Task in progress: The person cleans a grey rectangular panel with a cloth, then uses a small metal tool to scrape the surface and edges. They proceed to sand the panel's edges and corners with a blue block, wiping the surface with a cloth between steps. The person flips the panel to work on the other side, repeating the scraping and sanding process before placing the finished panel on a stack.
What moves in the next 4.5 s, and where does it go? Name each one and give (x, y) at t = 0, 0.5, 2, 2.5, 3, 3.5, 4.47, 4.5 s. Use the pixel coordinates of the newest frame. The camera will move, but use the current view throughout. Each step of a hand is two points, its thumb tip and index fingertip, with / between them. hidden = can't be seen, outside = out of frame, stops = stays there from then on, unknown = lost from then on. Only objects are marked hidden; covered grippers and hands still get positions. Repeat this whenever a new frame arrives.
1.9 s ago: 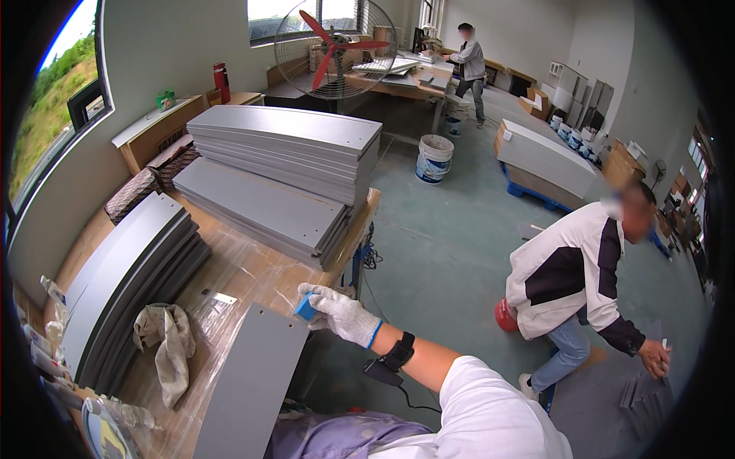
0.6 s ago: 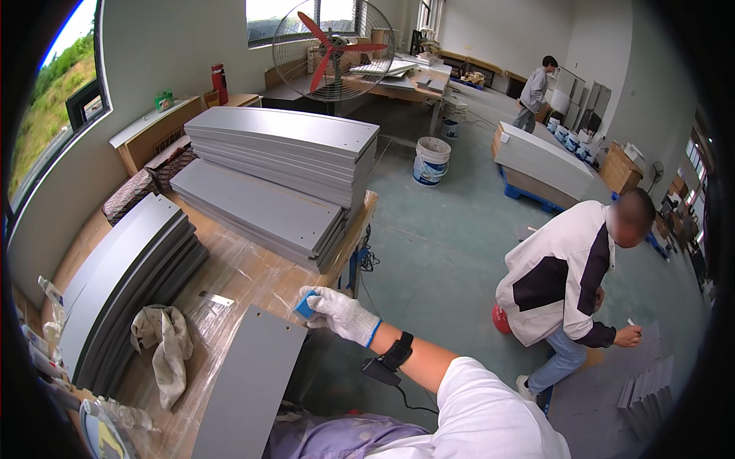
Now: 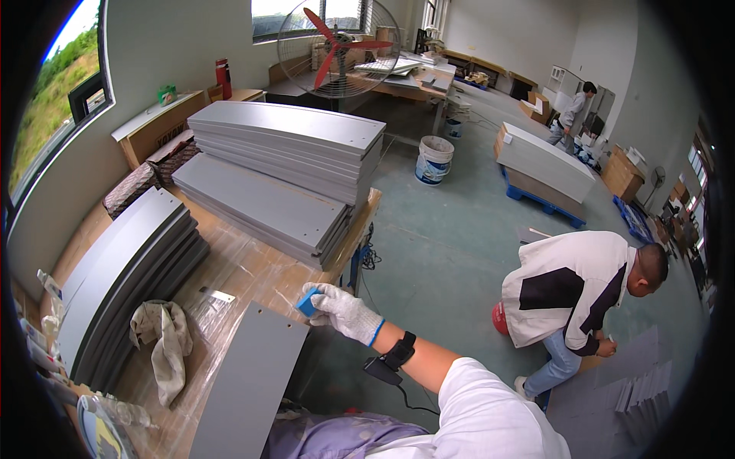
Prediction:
grey rectangular panel: (245, 396) (246, 409) (252, 409) (251, 407) (251, 410) (250, 409) (240, 408) (239, 409)
blue sanding block: (308, 303) (304, 293) (269, 294) (325, 313) (312, 348) (331, 312) (278, 418) (275, 423)
right hand: (313, 296)/(305, 291) (306, 291)/(301, 276) (277, 297)/(262, 280) (330, 318)/(319, 298) (315, 356)/(312, 334) (325, 322)/(330, 299) (285, 426)/(271, 413) (285, 425)/(271, 412)

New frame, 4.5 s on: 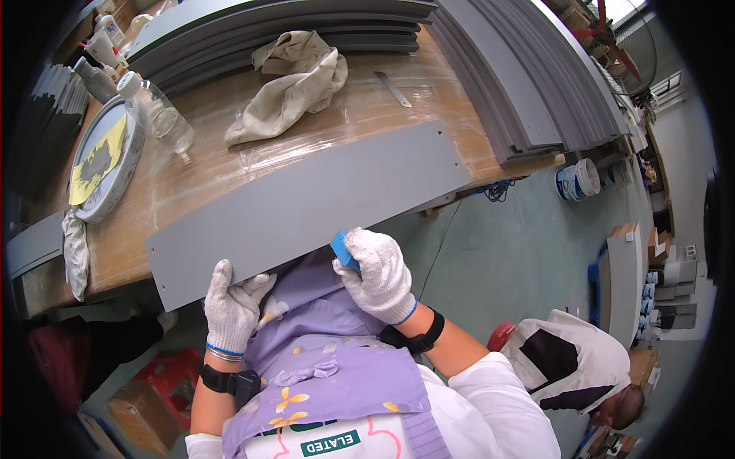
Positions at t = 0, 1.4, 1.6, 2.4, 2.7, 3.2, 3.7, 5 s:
grey rectangular panel: (311, 205) (263, 220) (234, 233) (192, 260) (212, 247) (284, 216) (311, 206) (302, 221)
blue sanding block: (345, 251) (215, 303) (249, 287) (183, 325) (195, 318) (268, 278) (357, 240) (487, 206)
left hand: (220, 265)/(232, 261) (158, 304)/(176, 278) (155, 304)/(179, 277) (146, 312)/(177, 276) (154, 307)/(183, 278) (148, 310)/(174, 282) (146, 308)/(160, 287) (164, 300)/(164, 274)
right hand: (348, 259)/(358, 237) (243, 305)/(211, 291) (269, 298)/(230, 284) (201, 321)/(167, 313) (213, 319)/(178, 309) (291, 286)/(262, 270) (361, 250)/(363, 230) (500, 207)/(493, 196)

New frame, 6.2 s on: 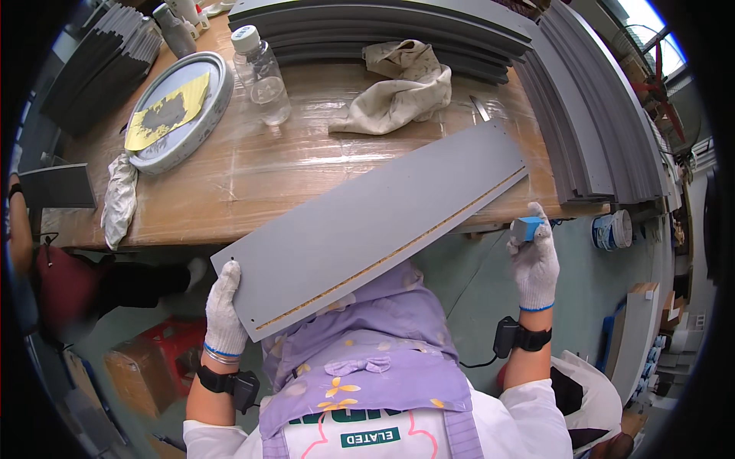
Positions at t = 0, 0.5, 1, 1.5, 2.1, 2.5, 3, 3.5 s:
grey rectangular panel: (379, 221) (371, 223) (379, 211) (399, 190) (539, 87) (611, 135) (600, 109) (567, 93)
blue sanding block: (527, 228) (264, 156) (172, 125) stops
left hand: (230, 267)/(246, 258) (249, 274)/(268, 269) (254, 279)/(273, 272) (234, 259)/(256, 251) (322, 246)/(364, 215) (533, 257)/(534, 226) (454, 260)/(455, 235) (418, 250)/(423, 228)
right hand: (543, 226)/(531, 205) (272, 184)/(265, 135) (177, 174)/(171, 127) (351, 252)/(364, 269) (381, 333)/(400, 244) (548, 252)/(537, 230) (618, 204)/(617, 191) (605, 177)/(597, 182)

